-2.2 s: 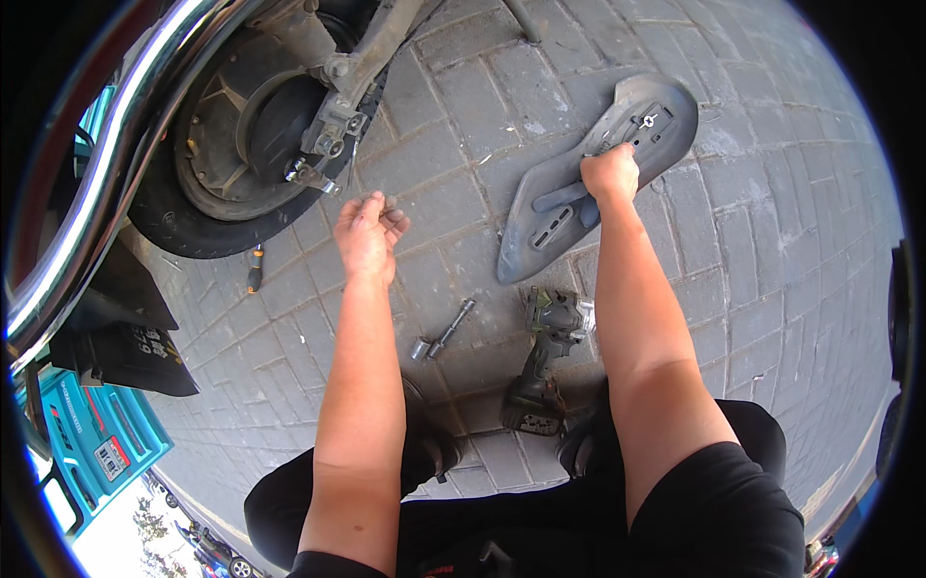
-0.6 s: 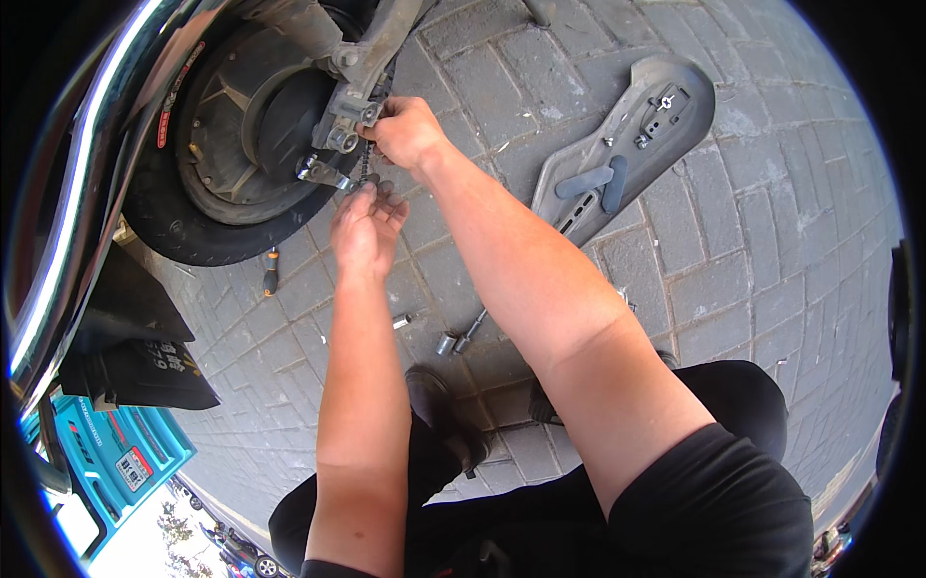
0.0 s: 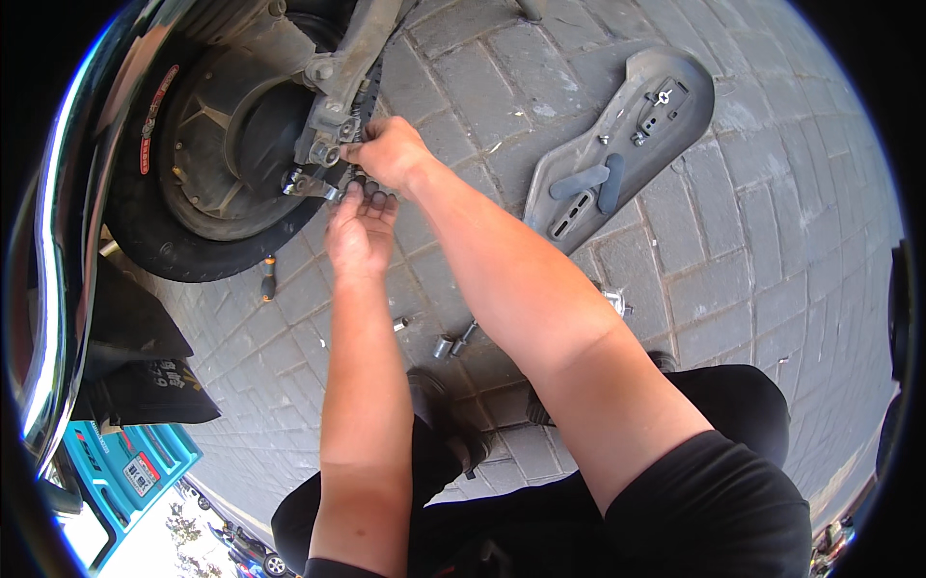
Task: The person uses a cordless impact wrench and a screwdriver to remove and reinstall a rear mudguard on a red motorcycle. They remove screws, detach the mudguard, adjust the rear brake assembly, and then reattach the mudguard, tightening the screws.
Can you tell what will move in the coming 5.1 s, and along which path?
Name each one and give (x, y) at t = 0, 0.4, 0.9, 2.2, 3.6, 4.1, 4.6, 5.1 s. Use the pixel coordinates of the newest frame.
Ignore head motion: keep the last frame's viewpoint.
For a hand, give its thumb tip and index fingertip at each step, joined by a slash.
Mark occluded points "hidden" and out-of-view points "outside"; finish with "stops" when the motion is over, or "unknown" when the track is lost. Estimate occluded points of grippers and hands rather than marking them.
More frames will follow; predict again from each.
right hand: (338, 160)/(354, 156) (339, 164)/(361, 157) (348, 152)/(367, 144) (341, 142)/(344, 150) (607, 138)/(607, 127) (349, 205)/(344, 207) (343, 195)/(340, 190) (344, 190)/(341, 189)

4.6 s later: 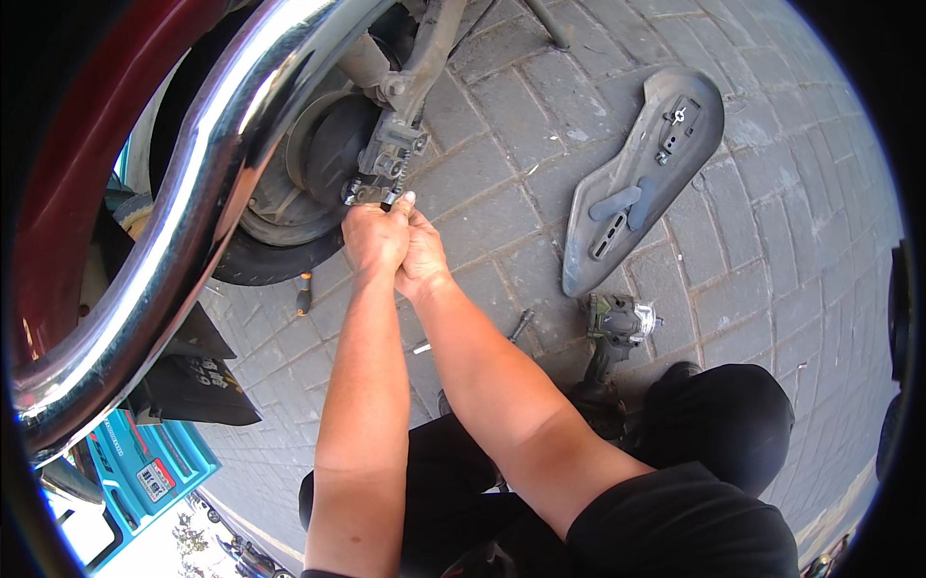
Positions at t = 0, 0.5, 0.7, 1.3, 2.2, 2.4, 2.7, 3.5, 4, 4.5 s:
screwdriver with orange and black handle: (305, 288) (305, 288) (305, 288) (305, 288) (305, 288) (305, 288) (305, 288) (316, 282) (334, 330) (323, 300)
left hand: (410, 196)/(396, 202) (407, 198)/(392, 200) (408, 197)/(393, 201) (409, 195)/(393, 199) (401, 192)/(392, 202) (391, 190)/(391, 205) (394, 193)/(395, 204) (319, 300)/(306, 295) (335, 358)/(335, 352) (327, 323)/(328, 309)
right hand: (390, 211)/(386, 206) (391, 206)/(387, 205) (391, 209)/(385, 206) (386, 215)/(382, 207) (397, 197)/(420, 194) (373, 203)/(411, 187) (386, 205)/(407, 185) (432, 241)/(442, 233) (348, 301)/(358, 298) (334, 241)/(336, 253)

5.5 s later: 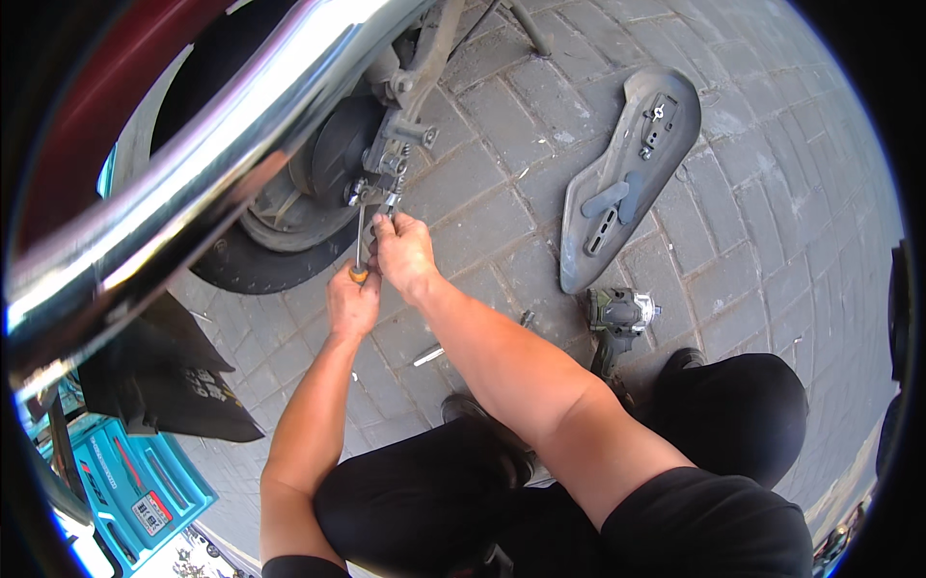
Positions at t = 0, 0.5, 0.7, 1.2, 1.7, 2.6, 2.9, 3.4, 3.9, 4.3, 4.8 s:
left hand: (377, 271)/(369, 279) (384, 220)/(384, 216) (387, 226)/(392, 216) (381, 239)/(384, 217) (378, 240)/(376, 219) (373, 244)/(370, 216) (374, 244)/(369, 216) (370, 248)/(369, 213) (373, 243)/(370, 217) (374, 241)/(373, 214) (360, 236)/(357, 221)
right hand: (376, 216)/(374, 234) (382, 221)/(379, 231) (384, 222)/(385, 228) (378, 223)/(388, 193) (381, 228)/(388, 196) (389, 236)/(409, 200) (393, 240)/(417, 207) (393, 230)/(414, 205) (391, 235)/(419, 209) (391, 224)/(414, 218) (390, 214)/(374, 214)

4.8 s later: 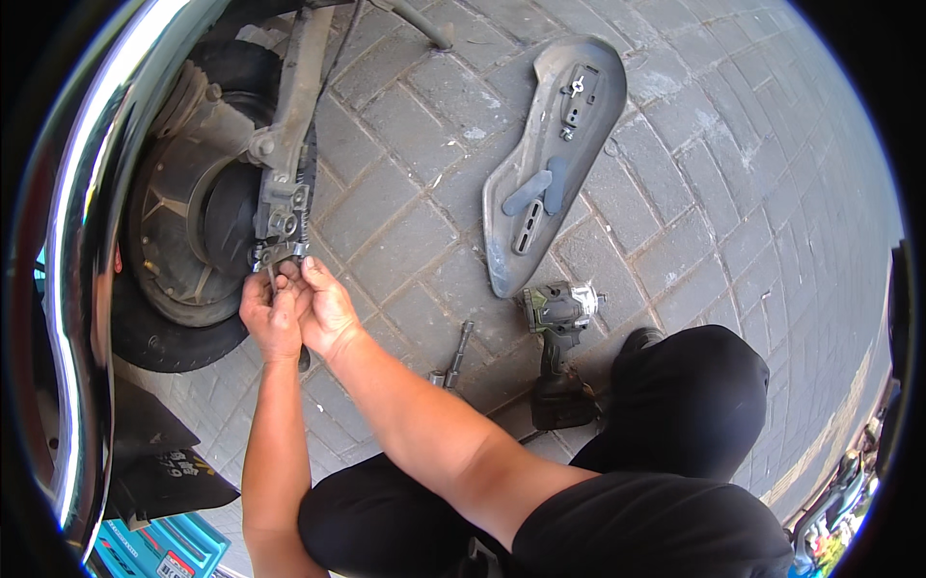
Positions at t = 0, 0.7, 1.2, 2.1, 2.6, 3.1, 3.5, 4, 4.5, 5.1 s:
screwdriver with orange and black handle: (284, 306) (285, 311) (284, 312) (283, 315) (277, 291) (285, 329) (335, 398) (380, 381) (451, 399) (474, 390)
motorcycle wheel with black tire: (203, 224) (203, 224) (203, 224) (203, 224) (203, 224) (203, 224) (211, 256) (221, 260) (213, 236) (197, 217)
left hand: (285, 283)/(279, 268) (281, 288)/(276, 272) (281, 287)/(277, 269) (287, 275)/(283, 264) (292, 267)/(288, 258) (216, 335)/(158, 340) (181, 307)/(148, 332) (184, 307)/(167, 329) (175, 307)/(163, 329) (376, 357)/(363, 335)
right hand: (308, 255)/(293, 258) (311, 248)/(286, 257) (311, 247)/(290, 258) (316, 242)/(295, 250) (323, 236)/(298, 247) (323, 243)/(290, 261) (309, 296)/(307, 335) (358, 281)/(351, 322) (415, 368)/(431, 384) (599, 350)/(599, 345)

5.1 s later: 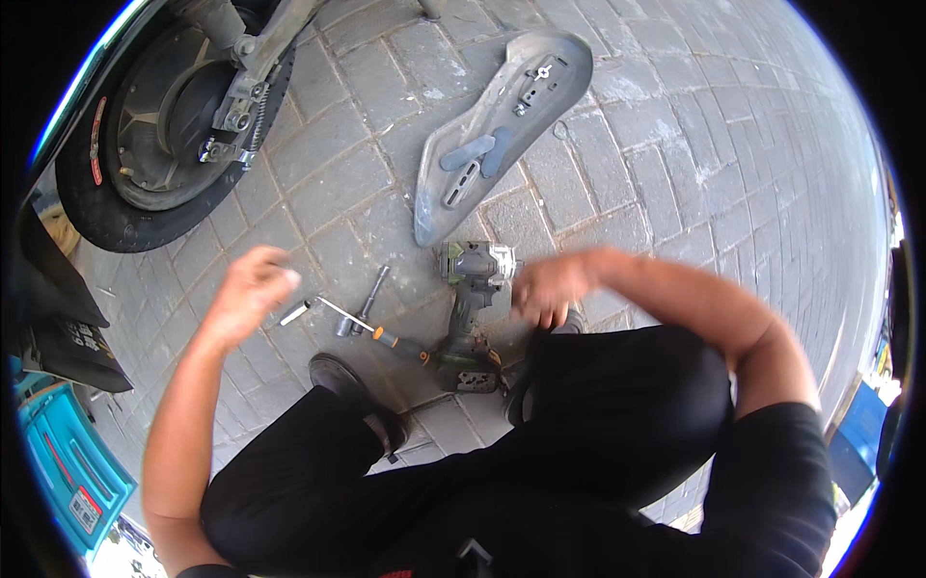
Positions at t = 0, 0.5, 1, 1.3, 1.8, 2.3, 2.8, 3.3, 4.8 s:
small winged metal clip: (543, 72) (542, 73) (532, 79) (542, 67) (567, 79) (573, 96) (486, 66) (421, 68) (175, 118)
left hand: (288, 274)/(283, 257) (427, 182)/(417, 182) (493, 104)/(489, 98) (491, 102)/(488, 99) (492, 99)/(488, 97) (495, 102)/(486, 100) (463, 98)/(457, 75) (397, 103)/(387, 75) (160, 144)/(159, 133)
right hand: (511, 313)/(513, 312) (554, 79)/(548, 72) (545, 83)/(538, 75) (548, 82)/(537, 68) (568, 86)/(559, 77) (567, 96)/(565, 96) (489, 64)/(480, 58) (419, 68)/(413, 69) (165, 131)/(173, 122)

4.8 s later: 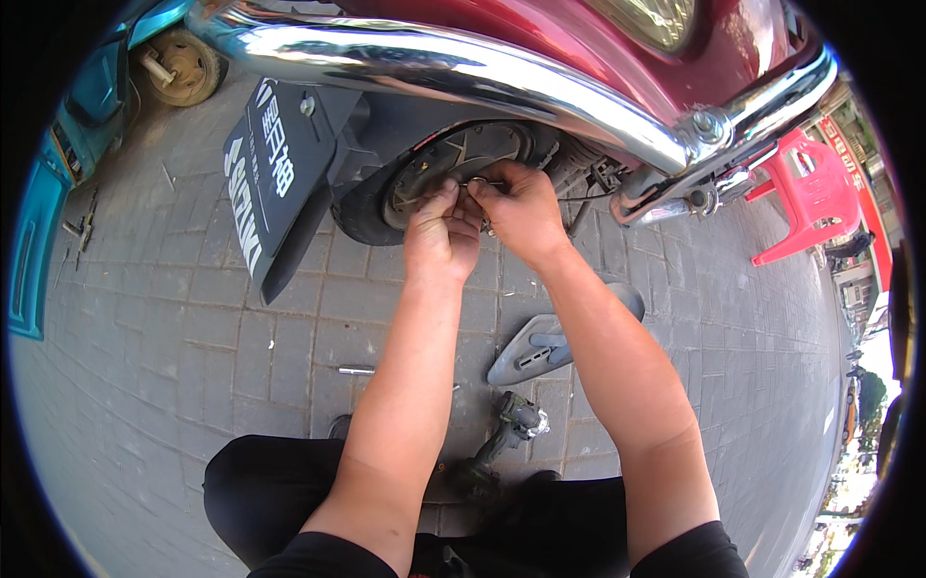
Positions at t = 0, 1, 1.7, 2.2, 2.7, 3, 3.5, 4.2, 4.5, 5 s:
left hand: (445, 180)/(447, 170) (411, 170)/(427, 155) (404, 178)/(416, 162) (411, 175)/(424, 162) (417, 168)/(430, 156) (418, 171)/(430, 158) (413, 174)/(425, 160) (407, 173)/(420, 160) (413, 175)/(428, 157) (414, 170)/(432, 156)
right hand: (473, 186)/(472, 183) (421, 170)/(423, 151) (415, 188)/(422, 160) (420, 180)/(424, 156) (435, 171)/(431, 149) (435, 161)/(433, 147) (430, 165)/(430, 148) (424, 176)/(422, 154) (411, 178)/(415, 154) (427, 171)/(425, 151)

